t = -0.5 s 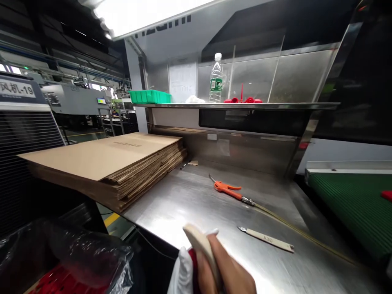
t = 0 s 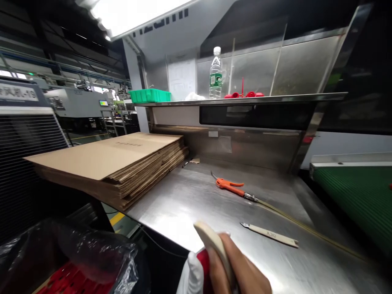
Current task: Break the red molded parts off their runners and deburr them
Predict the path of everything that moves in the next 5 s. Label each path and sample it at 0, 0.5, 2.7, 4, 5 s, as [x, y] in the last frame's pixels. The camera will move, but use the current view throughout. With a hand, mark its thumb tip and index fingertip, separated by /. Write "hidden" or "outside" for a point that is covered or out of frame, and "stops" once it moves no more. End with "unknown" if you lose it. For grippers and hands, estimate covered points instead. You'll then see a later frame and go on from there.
pair of red molded parts: [204, 270] [197, 265] [181, 230] hidden hidden
beige half-round pad: hidden [223, 215] [208, 195] stops
orange air blow gun: [230, 187] [230, 187] [296, 257] outside [380, 261]
left hand: [195, 240]/[208, 230] [173, 241]/[199, 230] [174, 205]/[183, 204] unknown

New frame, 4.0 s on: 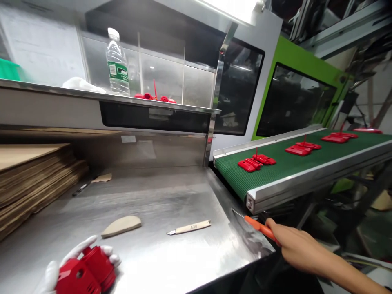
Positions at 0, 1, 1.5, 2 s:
pair of red molded parts: hidden hidden [87, 280] outside
orange air blow gun: [262, 229] [241, 212] [208, 215] [225, 215]
right hand: [290, 244]/[265, 224] [264, 225]/[248, 214] [234, 231]/[217, 222] [245, 223]/[226, 212]

